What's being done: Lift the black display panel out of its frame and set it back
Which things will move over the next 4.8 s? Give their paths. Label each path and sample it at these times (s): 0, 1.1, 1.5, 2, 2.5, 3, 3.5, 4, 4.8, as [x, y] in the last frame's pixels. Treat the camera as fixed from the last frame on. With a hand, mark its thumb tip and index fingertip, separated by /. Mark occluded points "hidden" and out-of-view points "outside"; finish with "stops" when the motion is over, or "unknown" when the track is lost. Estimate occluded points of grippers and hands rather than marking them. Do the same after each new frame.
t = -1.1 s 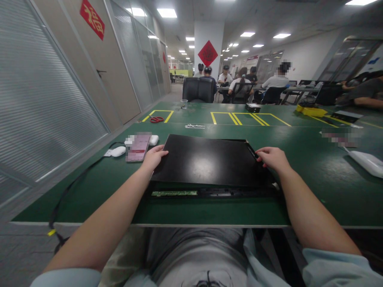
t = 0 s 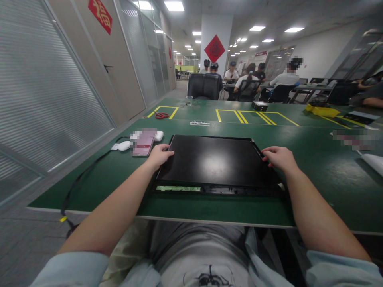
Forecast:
left hand: [178, 153]/[174, 149] [176, 154]/[173, 151] [170, 141]/[171, 139] [169, 145]/[170, 142] [169, 146]/[171, 142] [169, 147]/[172, 143] [171, 145]/[171, 143] [172, 152]/[170, 150] [171, 149]/[172, 144]

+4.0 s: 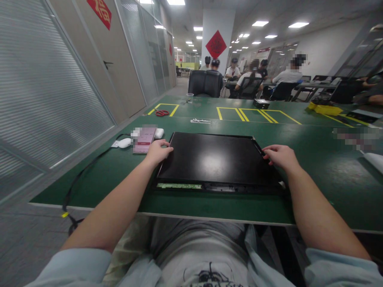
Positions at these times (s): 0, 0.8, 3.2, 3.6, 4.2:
left hand: [173, 150]/[171, 147] [171, 147]/[172, 142] [169, 165]/[174, 154] [164, 160]/[166, 149] [148, 173]/[155, 166]

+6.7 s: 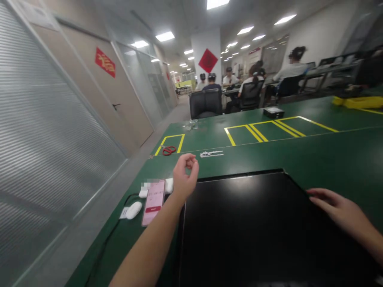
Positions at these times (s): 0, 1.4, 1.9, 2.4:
black cable with yellow tag: [105, 243] [105, 243] [109, 233] [113, 223]
left hand: [194, 164]/[195, 159] outside unknown

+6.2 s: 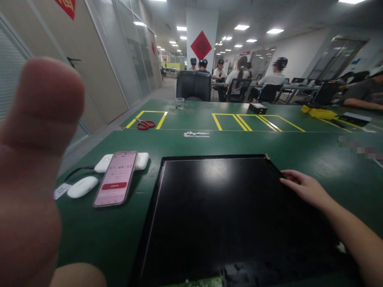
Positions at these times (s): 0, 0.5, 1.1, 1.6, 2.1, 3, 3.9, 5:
black display panel: [227, 209] [227, 209] [227, 209] [227, 209] [230, 205] [222, 200] [231, 204] [264, 189]
black display frame with green circuit board: [242, 273] [242, 273] [242, 273] [242, 273] [241, 271] [238, 266] stops
right hand: [278, 178]/[278, 175] [277, 178]/[278, 176] [279, 179]/[274, 174] [277, 179]/[274, 176] [278, 179]/[275, 176] [278, 180]/[274, 176] [279, 177]/[275, 169] [325, 174]/[313, 156]

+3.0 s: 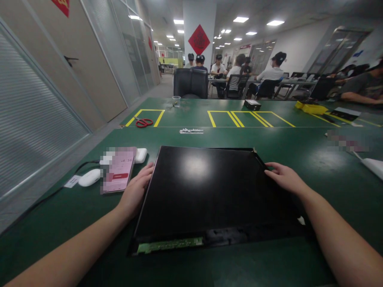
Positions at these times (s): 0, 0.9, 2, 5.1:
black display panel: [212, 189] [215, 188] [235, 173] [239, 157]
right hand: [264, 171]/[261, 168] [264, 168]/[262, 162] [296, 163]/[289, 149] [272, 169]/[271, 162]

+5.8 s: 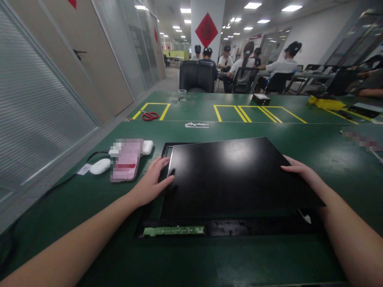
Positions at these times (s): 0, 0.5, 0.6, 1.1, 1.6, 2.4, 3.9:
black display panel: [230, 175] [230, 175] [227, 175] [209, 172] [206, 175] [210, 180] [218, 182]
left hand: [171, 176]/[170, 160] [163, 164]/[162, 157] [158, 162]/[157, 155] [142, 159]/[135, 143] [149, 163]/[139, 153] [158, 166]/[148, 160] [167, 171]/[155, 166]
right hand: [278, 167]/[269, 155] [282, 163]/[272, 155] [282, 162]/[272, 153] [275, 164]/[265, 156] [271, 167]/[266, 163] [274, 163]/[273, 159] [275, 166]/[273, 162]

